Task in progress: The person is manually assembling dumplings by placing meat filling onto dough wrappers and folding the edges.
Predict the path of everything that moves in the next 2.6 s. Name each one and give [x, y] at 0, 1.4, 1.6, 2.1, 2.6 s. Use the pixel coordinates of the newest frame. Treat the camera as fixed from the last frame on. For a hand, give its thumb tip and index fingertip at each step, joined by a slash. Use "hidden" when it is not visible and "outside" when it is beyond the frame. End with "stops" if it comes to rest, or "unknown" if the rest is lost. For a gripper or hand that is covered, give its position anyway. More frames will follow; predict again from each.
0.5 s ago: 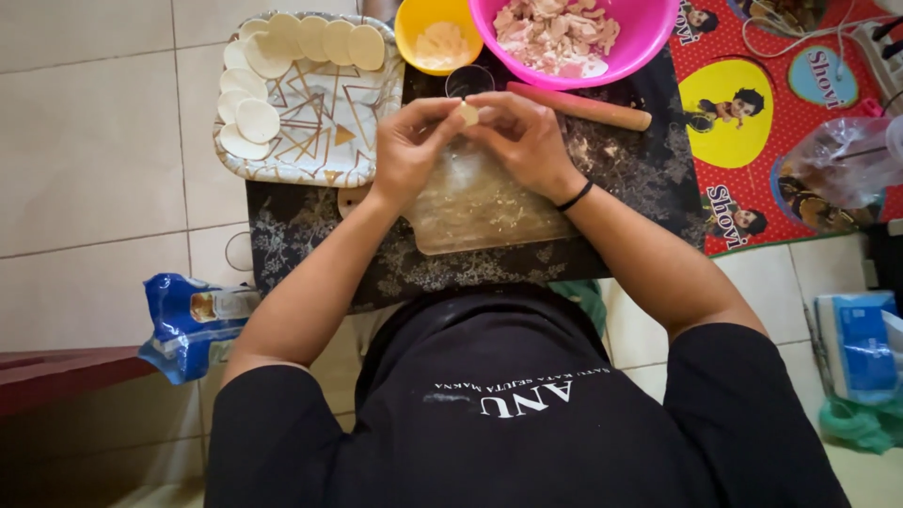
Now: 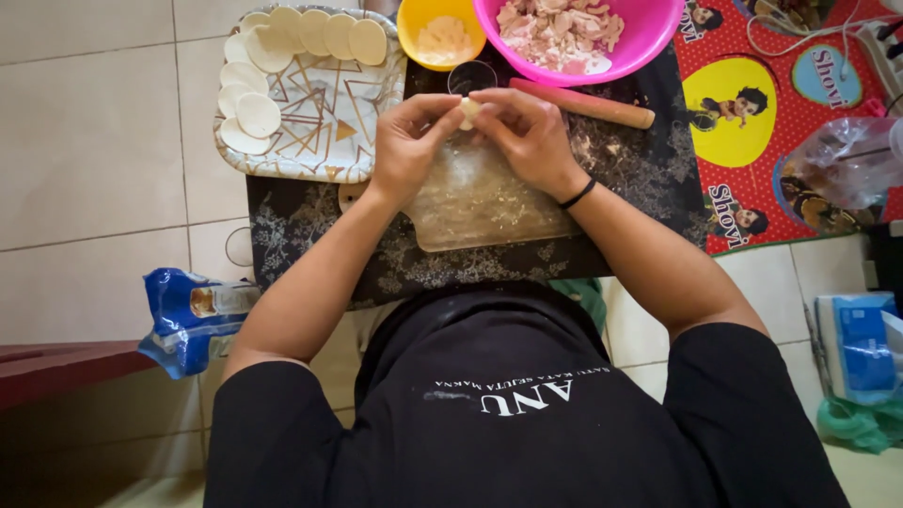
right hand: [474, 123]/[469, 94] [471, 129]/[470, 113] [470, 131]/[467, 108] [474, 126]/[470, 97] [477, 124]/[472, 99]

